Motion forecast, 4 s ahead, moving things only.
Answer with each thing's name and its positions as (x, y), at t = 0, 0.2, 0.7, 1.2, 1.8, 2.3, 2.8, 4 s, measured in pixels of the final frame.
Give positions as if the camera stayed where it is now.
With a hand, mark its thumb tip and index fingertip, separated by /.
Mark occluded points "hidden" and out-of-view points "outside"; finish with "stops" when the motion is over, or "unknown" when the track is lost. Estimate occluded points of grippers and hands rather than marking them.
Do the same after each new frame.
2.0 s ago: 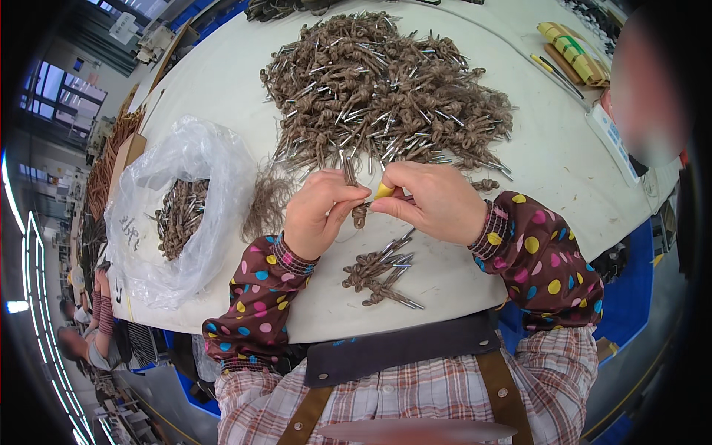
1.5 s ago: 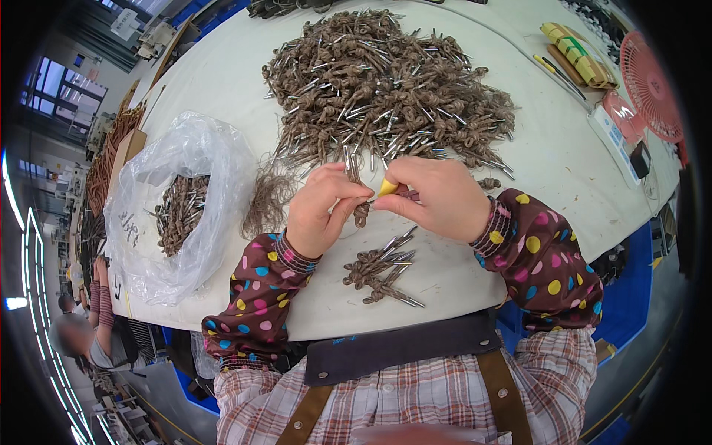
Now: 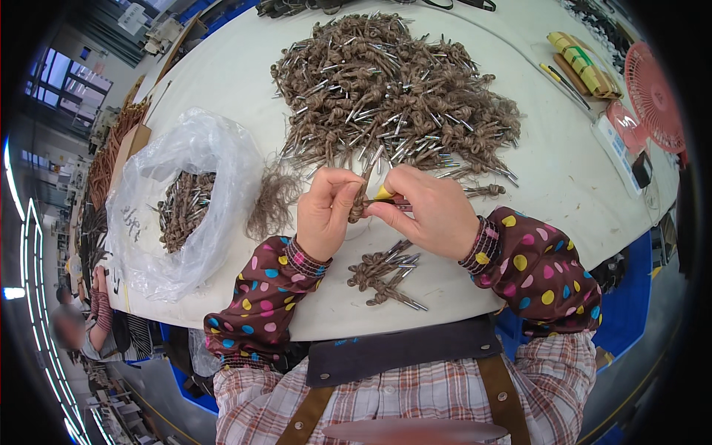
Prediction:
knotted brown cord with metal tips: (359, 198) (363, 200) (365, 199) (373, 215) (372, 196) (377, 232) (366, 230) (366, 230)
knotted brown cord with metal tips: hidden hidden hidden hidden hidden hidden (347, 157) (372, 156)
metal thread snips: (393, 201) (394, 203) (406, 187) (401, 200) (405, 198) (400, 213) (413, 184) (432, 168)
left hand: (353, 185)/(354, 179) (359, 189)/(358, 183) (357, 187)/(359, 184) (326, 190)/(324, 180) (291, 226)/(296, 201) (346, 191)/(345, 172) (347, 165)/(340, 140) (346, 163)/(347, 157)
right hand: (375, 211)/(394, 197) (377, 213)/(394, 202) (385, 202)/(401, 184) (401, 207)/(402, 193) (411, 198)/(403, 182) (395, 226)/(397, 211) (392, 201)/(394, 183) (409, 166)/(410, 149)

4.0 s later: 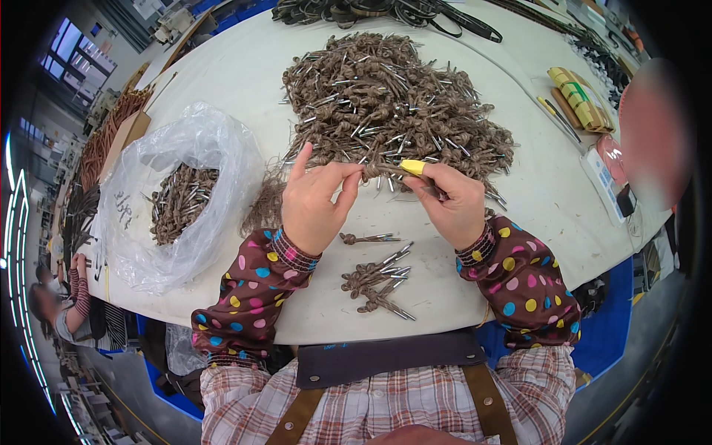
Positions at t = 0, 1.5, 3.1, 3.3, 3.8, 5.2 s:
knotted brown cord with metal tips: (377, 170) (380, 186) (387, 183) (387, 185) (383, 180) (385, 197)
metal thread snips: (432, 187) (407, 198) (410, 194) stops
left hand: (351, 175)/(353, 169) (355, 171)/(362, 174) (364, 186)/(363, 177) (358, 181)/(362, 177) (345, 169)/(348, 149) (362, 185)/(366, 181)
right hand: (410, 183)/(413, 168) (388, 209)/(399, 172) (397, 193)/(396, 191) (398, 193)/(395, 198) (400, 193)/(404, 190) (398, 199)/(398, 207)

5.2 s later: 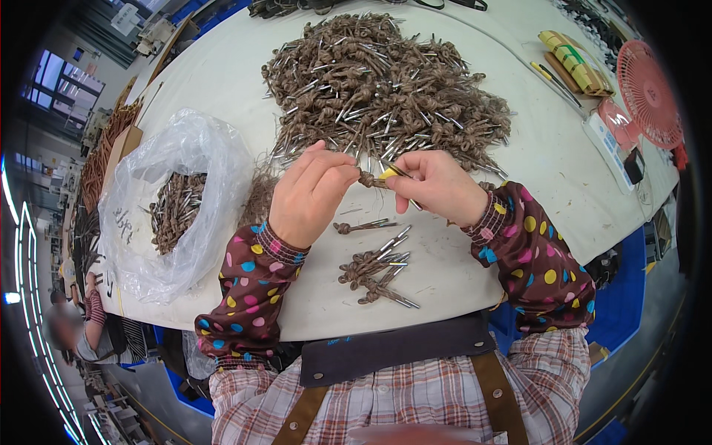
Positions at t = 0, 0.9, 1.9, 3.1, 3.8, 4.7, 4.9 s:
knotted brown cord with metal tips: (374, 181) (363, 187) (376, 174) (374, 192) (370, 188) (372, 197) (372, 204)
metal thread snips: (402, 175) (386, 182) (410, 166) (412, 164) (414, 161) (411, 155) (407, 159)
left hand: (348, 172)/(351, 167) (353, 177)/(352, 173) (354, 182)/(376, 152) (356, 189)/(358, 190) (344, 163)/(354, 166) (363, 191)/(366, 188) (368, 195)/(371, 198)
right hand: (388, 182)/(391, 190) (375, 190)/(393, 177) (389, 173)/(402, 165) (388, 175)/(395, 175) (390, 166)/(397, 167) (388, 164)/(391, 161) (381, 174)/(383, 158)

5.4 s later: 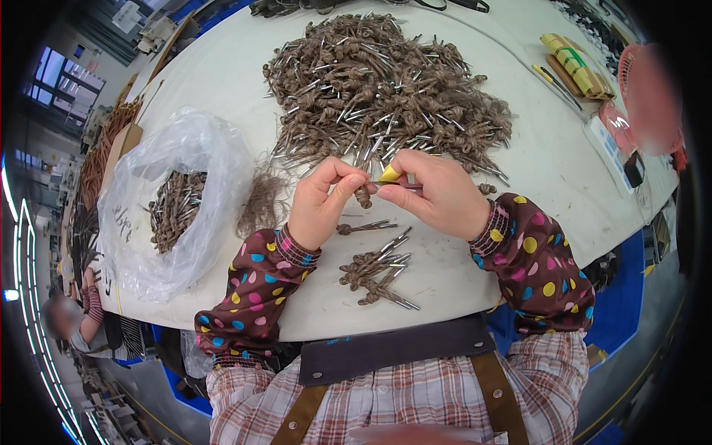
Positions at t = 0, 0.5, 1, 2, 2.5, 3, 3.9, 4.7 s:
knotted brown cord with metal tips: (363, 189) (373, 204) (377, 177) (381, 181) (384, 184) (379, 171) (377, 171) (366, 167)
metal thread snips: (396, 185) (412, 165) (418, 165) (431, 151) (431, 152) (436, 128) (446, 127) (429, 161)
left hand: (357, 176)/(362, 180) (367, 191)/(371, 195) (370, 196)/(372, 168) (363, 184)/(349, 172) (368, 193)/(356, 171) (365, 184)/(363, 166) (360, 176)/(351, 168) (355, 171)/(355, 161)
right hand: (382, 193)/(398, 181) (382, 179)/(388, 164) (392, 173)/(399, 158) (404, 160)/(405, 124) (402, 168)/(401, 127) (413, 139)/(415, 106) (415, 144)/(413, 124) (397, 167)/(400, 120)

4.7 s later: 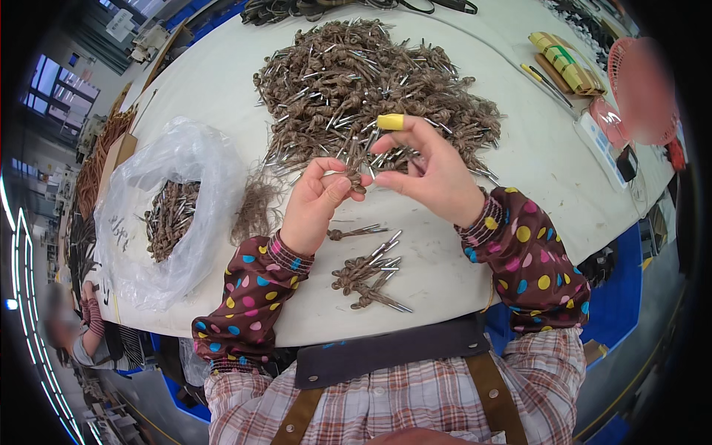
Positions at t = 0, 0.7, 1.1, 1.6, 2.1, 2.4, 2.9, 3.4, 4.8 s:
knotted brown cord with metal tips: (355, 172) (369, 172) (372, 183) (371, 181) (369, 186) (364, 189) (378, 184) (368, 199) (357, 200)
metal thread snips: (416, 165) (403, 153) (450, 115) (405, 163) (403, 168) (405, 166) (415, 154) (403, 152) (386, 202)
left hand: (344, 177)/(343, 167) (360, 188)/(355, 169) (362, 193)/(368, 182) (361, 193)/(364, 180) (366, 193)/(363, 168) (345, 175)/(350, 176) (356, 193)/(359, 187) stops
right hand: (384, 172)/(386, 125) (378, 168)/(385, 165) (425, 118)/(428, 112) (370, 180)/(377, 158) (368, 183)/(376, 157) (368, 182)/(378, 153) (382, 169)/(391, 144) (372, 180)/(377, 149) (370, 210)/(385, 197)

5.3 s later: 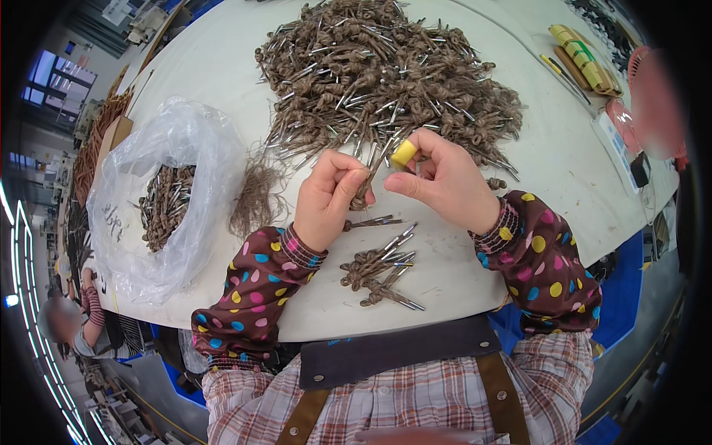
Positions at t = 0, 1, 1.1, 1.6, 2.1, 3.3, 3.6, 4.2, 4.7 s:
knotted brown cord with metal tips: (365, 187) (396, 201) (395, 205) (384, 210) (354, 179) (372, 200) (381, 199) (368, 227) (374, 250)
metal thread snips: (416, 167) (425, 159) (425, 161) (425, 173) (397, 184) (402, 186) (419, 165) (387, 197) (423, 153)
left hand: (358, 172)/(359, 173) (373, 212)/(384, 197) (372, 212)/(378, 204) (372, 189)/(378, 198) (344, 168)/(346, 164) (370, 198)/(371, 193) (357, 193)/(359, 187) (349, 157)/(338, 143) (356, 163)/(349, 163)
right hand: (383, 189)/(400, 174) (402, 172)/(397, 163) (401, 176)/(395, 164) (404, 187)/(397, 166) (384, 194)/(404, 175) (395, 201)/(404, 177) (388, 182)/(391, 165) (373, 213)/(373, 197) (397, 159)/(398, 141)

